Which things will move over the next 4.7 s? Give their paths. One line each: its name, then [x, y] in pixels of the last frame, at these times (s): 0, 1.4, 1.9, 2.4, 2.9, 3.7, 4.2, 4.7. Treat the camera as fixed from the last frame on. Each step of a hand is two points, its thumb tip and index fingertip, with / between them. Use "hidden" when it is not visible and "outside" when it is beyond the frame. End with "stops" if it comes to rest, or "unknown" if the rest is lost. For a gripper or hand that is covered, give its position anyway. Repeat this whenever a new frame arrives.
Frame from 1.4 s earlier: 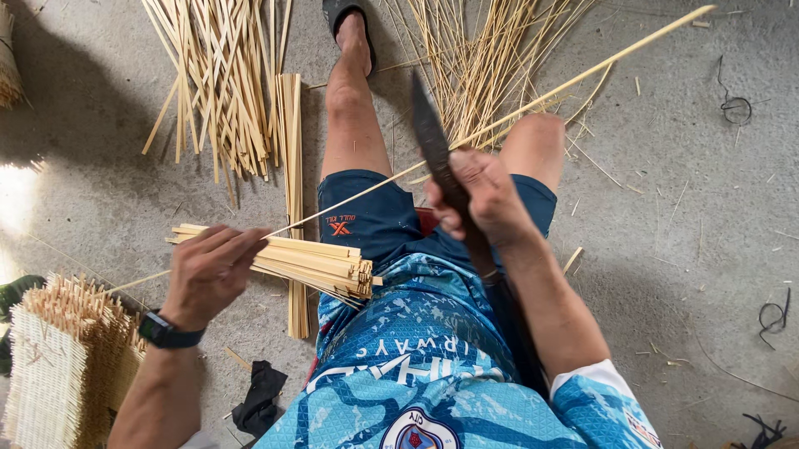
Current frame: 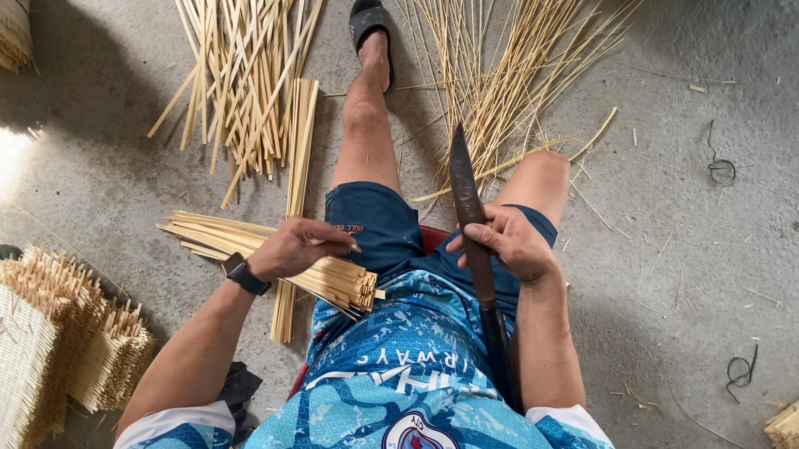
long knife with black handle: [482, 274] [428, 238] [435, 248] [448, 248] [412, 254] [410, 261] [414, 253] [473, 259]
flat bamboo strip: [343, 246] [357, 138] [372, 153] [373, 144] [313, 138] [355, 49] hidden hidden
left hand: [346, 252]/[356, 244] [370, 148]/[368, 128] [386, 163]/[386, 146] [369, 154]/[364, 136] [294, 52]/[281, 36] [358, 92]/[349, 89] unknown
right hand: [471, 224]/[462, 223] [414, 190]/[382, 136] [417, 198]/[395, 146] [445, 179]/[403, 131] [361, 173]/[340, 152] [354, 168]/[342, 175] [351, 160]/[340, 168] [446, 161]/[443, 187]

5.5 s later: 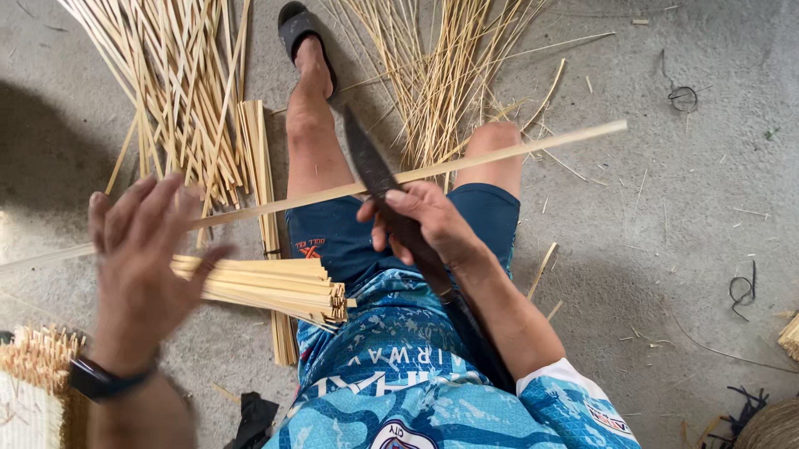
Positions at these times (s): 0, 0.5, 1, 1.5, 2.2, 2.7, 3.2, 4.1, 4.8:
long knife with black handle: [428, 264] [382, 297] [421, 271] [491, 223] [482, 232] [520, 210] [467, 216] [403, 246] [343, 223]
flat bamboo strip: [318, 197] [391, 176] [390, 179] [313, 201] [313, 195] hidden hidden hidden hidden
flat bamboo strip: hidden hidden hidden hidden hidden hidden [226, 259] [186, 217] [254, 135]
left hand: [218, 247]/[215, 216] [281, 257]/[279, 246] [160, 288]/[164, 275] [138, 283]/[140, 274] [99, 260]/[101, 257] [92, 160]/[11, 120] [295, 259]/[298, 249] [295, 205]/[306, 182] [279, 142]/[270, 123]
right hand: [393, 193]/[372, 217] [331, 220]/[317, 248] [395, 182]/[377, 220] [493, 125]/[464, 128] [486, 139]/[461, 141] [541, 125]/[523, 117] [456, 163]/[453, 160] [374, 198]/[366, 177] [314, 172]/[276, 127]

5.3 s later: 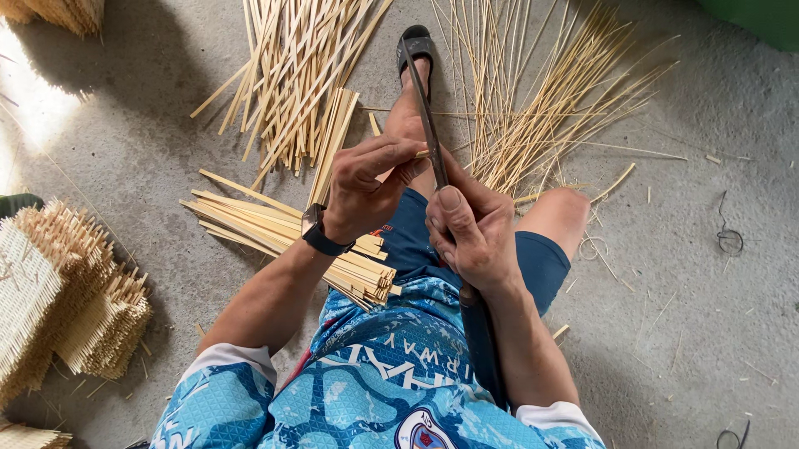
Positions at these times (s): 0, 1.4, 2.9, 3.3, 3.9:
long knife with black handle: [457, 243] [421, 264] [541, 309] [564, 314] [484, 287]
flat bamboo strip: [412, 151] hidden [216, 137] hidden hidden
right hand: [448, 194]/[433, 145] [385, 168]/[366, 173] [559, 216]/[550, 222] [591, 241]/[572, 258] [482, 213]/[462, 199]

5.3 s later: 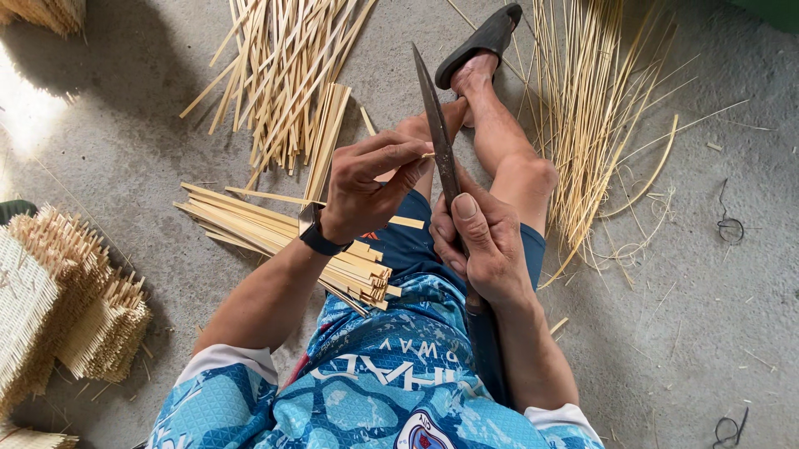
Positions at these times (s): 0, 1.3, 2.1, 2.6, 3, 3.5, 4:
long knife with black handle: [464, 243] [425, 254] [421, 248] [435, 242] [546, 248] [577, 261] [531, 232]
flat bamboo strip: [412, 152] [353, 116] [338, 97] [282, 80] [279, 75] [239, 40] hidden
flat bamboo strip: [312, 203] [312, 203] [312, 203] [312, 203] [312, 203] [312, 203] [378, 161]
left hand: [426, 163]/[430, 147] [332, 40]/[318, 29] [320, 39]/[319, 23] [181, 17]/outside [267, 43]/[274, 31] [298, 85]/[260, 51] [389, 161]/[395, 155]
right hand: [464, 203]/[436, 155] [383, 165]/[371, 159] [373, 152]/[358, 124] [401, 150]/[390, 129] [569, 165]/[556, 180] [620, 186]/[598, 190] [552, 158]/[527, 139]

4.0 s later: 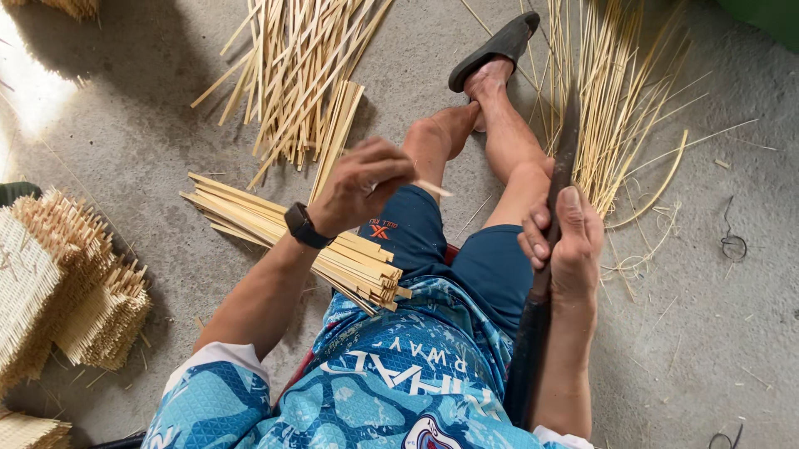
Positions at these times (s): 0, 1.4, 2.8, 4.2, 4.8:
long knife with black handle: [547, 256] [502, 251] [508, 255] [473, 257] [524, 254]
flat bamboo strip: [406, 182] [305, 96] hidden hidden hidden
flat bamboo strip: hidden hidden [290, 220] [406, 157] [366, 173]
left hand: [410, 178]/[417, 173] [311, 96]/[308, 89] [383, 261]/[390, 249] [437, 157]/[440, 147] [365, 293]/[377, 292]
right hand: [572, 187]/[547, 165] [517, 207]/[492, 155] [518, 192]/[490, 166] [475, 217]/[454, 159] [548, 199]/[519, 158]

